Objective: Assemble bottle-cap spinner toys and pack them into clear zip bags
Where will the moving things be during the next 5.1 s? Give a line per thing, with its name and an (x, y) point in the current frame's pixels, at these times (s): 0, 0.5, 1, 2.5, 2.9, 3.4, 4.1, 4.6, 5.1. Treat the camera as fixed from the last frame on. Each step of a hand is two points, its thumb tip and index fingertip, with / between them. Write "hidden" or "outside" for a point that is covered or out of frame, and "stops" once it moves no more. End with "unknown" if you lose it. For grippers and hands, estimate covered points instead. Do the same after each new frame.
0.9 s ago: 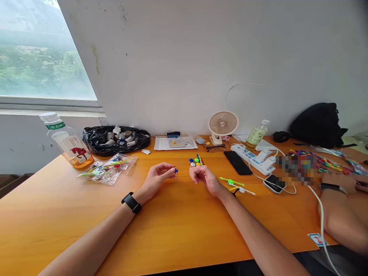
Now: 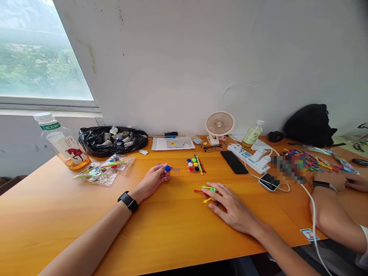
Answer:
blue arrow spinner: (168, 168) (171, 172) (178, 188) hidden (180, 182) stops
black arrow spinner: (216, 196) (202, 199) (189, 201) (184, 192) stops
green arrow spinner: (212, 189) (179, 194) (180, 193) (178, 188) stops
red arrow spinner: (205, 195) (172, 201) (173, 201) (169, 188) stops
yellow arrow spinner: (209, 199) (178, 208) (183, 203) (174, 193) stops
clear zip bag: hidden hidden hidden (188, 141) (186, 132) (177, 161) (173, 148) (171, 144) (167, 149)
left hand: (168, 165)/(170, 169) (172, 167)/(171, 170) (177, 175)/(178, 179) (183, 192)/(187, 181) (175, 155)/(172, 139) (181, 150)/(179, 151) (164, 140)/(162, 140) (151, 133)/(153, 142) (171, 156)/(182, 152)
right hand: (213, 205)/(205, 189) (177, 219)/(168, 199) (178, 215)/(175, 183) (194, 143)/(190, 142) (197, 129)/(198, 125) (185, 151)/(180, 141) (184, 142)/(184, 137) (187, 139)/(189, 136) (179, 147)/(182, 147)

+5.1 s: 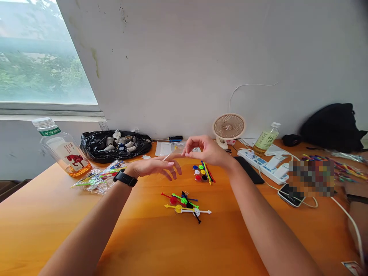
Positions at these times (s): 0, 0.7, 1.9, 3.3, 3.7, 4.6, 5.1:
clear zip bag: (171, 156) (171, 165) (174, 165) (181, 147) (178, 149) (169, 161) (167, 159)
left hand: (175, 165)/(188, 160) (172, 176)/(186, 161) (169, 171)/(180, 155) (170, 155)/(167, 158) (163, 144)/(165, 145) (166, 172)/(170, 156) (164, 171)/(166, 158)
right hand: (185, 155)/(188, 154) (188, 172)/(179, 175) (196, 170)/(184, 171) (209, 146)/(199, 146) (204, 153)/(194, 152) (190, 170)/(188, 171) (184, 195)/(181, 195)

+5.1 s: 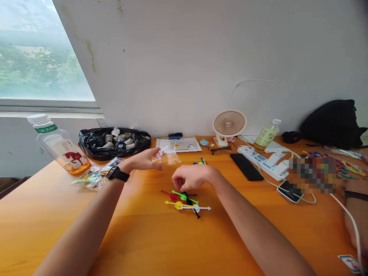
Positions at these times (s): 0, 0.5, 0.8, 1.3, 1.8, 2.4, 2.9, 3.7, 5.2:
blue arrow spinner: (186, 194) (186, 194) (186, 194) (186, 194) (186, 194) (186, 194) (186, 194) (186, 194) (185, 154)
black arrow spinner: (189, 202) (188, 177) (184, 160) (185, 147) (177, 148) (152, 168) (151, 169) hidden hidden
green arrow spinner: (183, 197) (183, 197) (183, 197) (183, 197) (183, 197) (183, 197) (173, 181) (178, 157) (150, 164)
clear zip bag: (167, 156) (165, 157) (164, 156) (165, 155) (166, 154) (159, 160) (159, 160) (164, 160) (158, 157)
left hand: (164, 168)/(166, 155) (162, 168)/(165, 156) (161, 167)/(164, 157) (162, 166)/(166, 153) (168, 163)/(174, 152) (163, 164)/(168, 158) (163, 162)/(167, 156) (170, 168)/(177, 156) (162, 159)/(167, 153)
right hand: (184, 192)/(181, 192) (188, 166)/(185, 166) (186, 153)/(181, 155) (188, 143)/(186, 142) (182, 143)/(179, 143) (183, 171)/(185, 171) (186, 186)/(185, 184) (188, 152)/(188, 155) (185, 153)/(183, 155)

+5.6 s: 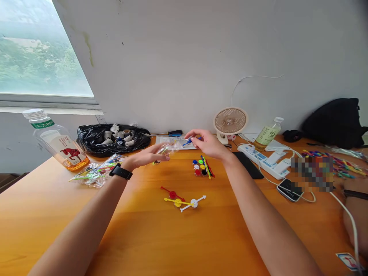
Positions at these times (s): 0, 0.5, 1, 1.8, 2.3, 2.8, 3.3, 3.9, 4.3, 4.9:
blue arrow spinner: (189, 141) (196, 125) (184, 145) (181, 160) (176, 155) (180, 163) (182, 163) (178, 154) (179, 156) hidden
green arrow spinner: (156, 161) (164, 158) (172, 156) (175, 160) (171, 157) (175, 164) (175, 164) (171, 156) (172, 159) (174, 164)
red arrow spinner: (173, 195) (173, 195) (173, 195) (173, 195) (173, 196) (181, 137) (179, 147) (174, 150) (174, 155) hidden
yellow arrow spinner: (178, 202) (178, 202) (178, 202) (178, 202) (178, 202) (178, 202) (178, 202) (178, 202) (177, 204) (181, 133)
clear zip bag: (167, 150) (169, 145) (175, 150) (177, 154) (174, 149) (177, 156) (177, 156) (175, 147) (175, 149) (176, 156)
left hand: (170, 157)/(175, 144) (175, 152)/(172, 134) (180, 158)/(176, 135) (182, 169)/(184, 156) (177, 161)/(175, 156) (183, 168)/(181, 160) (183, 169)/(183, 161) (181, 162)/(179, 153) (181, 163)/(179, 154) (183, 167)/(182, 159)
right hand: (190, 138)/(186, 138) (201, 119)/(200, 118) (186, 134)/(182, 134) (186, 145)/(179, 145) (169, 194)/(166, 190) (181, 131)/(183, 131) (178, 139)/(179, 142) (189, 130)/(189, 137) (177, 203)/(181, 196) (182, 133)/(183, 136)

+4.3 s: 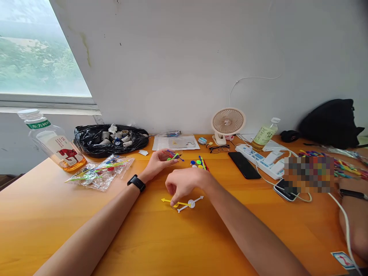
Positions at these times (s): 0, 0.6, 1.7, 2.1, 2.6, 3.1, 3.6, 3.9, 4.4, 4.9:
yellow arrow spinner: (175, 204) (179, 133) (176, 154) (178, 157) (180, 159) (179, 159) (180, 158) (179, 160) hidden hidden
white arrow spinner: (191, 203) (191, 203) (191, 203) (190, 202) (182, 137) (176, 139) (174, 158) stops
clear zip bag: (173, 150) (173, 156) (172, 149) (173, 154) (174, 156) (174, 156) (174, 155) (173, 154) (172, 157) (170, 155)
left hand: (179, 163)/(177, 155) (181, 168)/(180, 159) (179, 162)/(177, 156) (179, 165)/(178, 158) (180, 167)/(179, 159) (180, 167)/(179, 159) (181, 168)/(181, 162) (179, 163)/(178, 155) (176, 154)/(176, 150) (170, 143)/(168, 139)
right hand: (174, 203)/(178, 196) (179, 133)/(181, 136) (178, 143)/(184, 149) (185, 206)/(183, 201) (183, 128)/(181, 130) (177, 131)/(175, 136) (176, 141)/(175, 150) (180, 131)/(177, 140) unknown

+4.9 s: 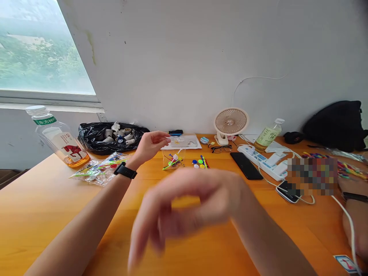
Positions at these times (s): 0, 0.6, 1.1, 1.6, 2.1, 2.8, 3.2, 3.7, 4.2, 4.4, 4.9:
green arrow spinner: (171, 164) (168, 162) (165, 164) (164, 164) (168, 169) (173, 177) (172, 170) (173, 162) (170, 161) (170, 157) (168, 158)
red arrow spinner: hidden hidden hidden hidden (174, 165) (179, 170) (177, 164) hidden hidden hidden hidden
yellow arrow spinner: hidden hidden hidden hidden (184, 162) (191, 166) (187, 162) (184, 156) (182, 155) (180, 151) (180, 151)
white arrow spinner: (175, 158) (173, 158) (169, 159) (169, 159) (175, 159) (180, 163) (178, 158) (178, 153) (175, 154) (173, 151) (173, 148)
left hand: (172, 141)/(171, 138) (172, 142)/(170, 139) (170, 146)/(169, 143) (169, 144)/(167, 143) (170, 132)/(170, 128) (168, 134)/(168, 129) (166, 133)/(171, 133) (169, 140)/(168, 134) (166, 139)/(166, 138) (168, 139)/(168, 132) (164, 135)/(166, 133)
right hand: (163, 252)/(147, 265) (180, 139)/(178, 143) (179, 145)/(179, 144) (178, 145)/(178, 143) (191, 134)/(187, 133) (197, 133)/(194, 128) (197, 133)/(193, 135) (186, 138)/(187, 131) (186, 138)/(185, 138) (183, 139)/(184, 135) (185, 135)/(184, 133)

